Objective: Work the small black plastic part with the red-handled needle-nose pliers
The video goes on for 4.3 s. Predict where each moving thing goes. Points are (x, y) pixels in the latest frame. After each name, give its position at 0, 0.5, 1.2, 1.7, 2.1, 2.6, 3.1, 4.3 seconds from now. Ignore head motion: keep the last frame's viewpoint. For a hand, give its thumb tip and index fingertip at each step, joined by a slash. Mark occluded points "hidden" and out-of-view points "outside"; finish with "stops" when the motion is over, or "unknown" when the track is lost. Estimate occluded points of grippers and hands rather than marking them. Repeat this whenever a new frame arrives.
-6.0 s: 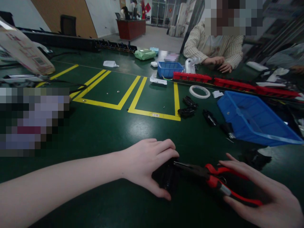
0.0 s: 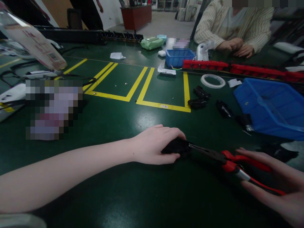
red-handled needle-nose pliers: (231, 163) (232, 165) (234, 162) (226, 149) (227, 151) (223, 149) (224, 142) (189, 133)
small black plastic part: (178, 147) (178, 148) (179, 147) (179, 144) (180, 144) (181, 147) (179, 146) (163, 135)
left hand: (179, 157)/(185, 142) (182, 158)/(184, 145) (181, 155)/(185, 142) (177, 149)/(185, 138) (177, 149)/(185, 138) (175, 149)/(188, 141) (173, 148)/(183, 144) (168, 138)/(163, 140)
right hand: (239, 178)/(239, 154) (238, 177)/(240, 152) (240, 177)/(244, 150) (229, 163)/(237, 139) (263, 153)/(252, 142) (221, 160)/(225, 138) (213, 148)/(219, 133) (184, 134)/(183, 121)

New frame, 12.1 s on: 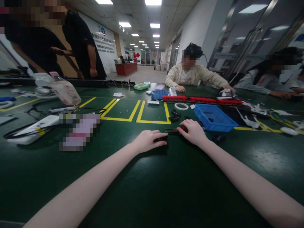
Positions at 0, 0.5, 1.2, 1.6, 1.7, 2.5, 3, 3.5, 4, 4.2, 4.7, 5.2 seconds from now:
red-handled needle-nose pliers: (180, 131) (188, 138) (185, 141) (185, 142) (185, 142) (185, 142) (183, 144) (183, 144) (182, 145) (182, 145) stops
left hand: (166, 144)/(168, 135) (167, 146)/(166, 138) (167, 146)/(163, 138) (167, 146)/(164, 138) (167, 146)/(164, 138) (165, 143)/(167, 136) (164, 145)/(165, 141) (163, 142)/(165, 141) (163, 143)/(164, 141) (162, 143)/(164, 141) (167, 146)/(165, 130) (160, 142)/(165, 130)
right hand: (178, 130)/(179, 124) (188, 142)/(193, 134) (186, 148)/(189, 138) (186, 148)/(190, 140) (186, 148)/(190, 140) (186, 146)/(188, 140) (185, 149)/(186, 141) stops

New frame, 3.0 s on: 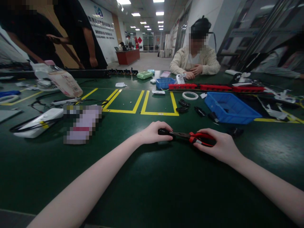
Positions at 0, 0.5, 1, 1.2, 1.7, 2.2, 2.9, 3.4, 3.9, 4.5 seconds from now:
red-handled needle-nose pliers: (193, 137) (192, 138) (192, 139) (192, 139) (194, 137) (194, 137) (194, 137) (194, 138) (196, 137) (202, 140)
left hand: (171, 139)/(173, 135) (171, 136)/(173, 135) (170, 137)/(172, 135) (170, 137)/(171, 134) (174, 140)/(172, 123) (167, 136)/(172, 122) (172, 143)/(175, 126) (172, 140)/(175, 128) (175, 143)/(178, 126) (177, 144)/(177, 127)
right hand: (195, 144)/(196, 134) (195, 145)/(197, 134) (195, 145)/(197, 134) (195, 145)/(197, 134) (196, 143)/(198, 133) (196, 143)/(198, 133) (196, 144)/(197, 133) (197, 145)/(197, 134) (198, 143)/(198, 133) (202, 145)/(200, 137)

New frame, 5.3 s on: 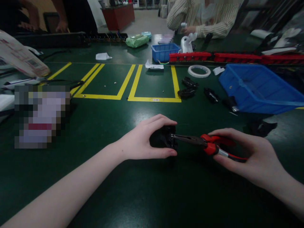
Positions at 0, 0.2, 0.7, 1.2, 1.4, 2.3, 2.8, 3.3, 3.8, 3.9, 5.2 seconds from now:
red-handled needle-nose pliers: (209, 144) (208, 144) (207, 146) (210, 147) (211, 147) (210, 150) stops
small black plastic part: (164, 138) (164, 139) (164, 140) (165, 142) stops
left hand: (177, 156)/(179, 126) (177, 156)/(179, 127) (177, 158)/(181, 129) (180, 161)/(181, 131) (182, 163)/(182, 133) (180, 168)/(185, 127) (178, 167)/(188, 126) (179, 167)/(186, 128) stops
right hand: (211, 153)/(209, 136) (211, 153)/(209, 136) (211, 154)/(210, 137) (215, 155)/(215, 136) (216, 154)/(216, 135) (213, 158)/(209, 138) (213, 160)/(209, 142) (213, 158)/(209, 142) (213, 159)/(209, 142) (213, 159)/(209, 142) (211, 158)/(207, 144)

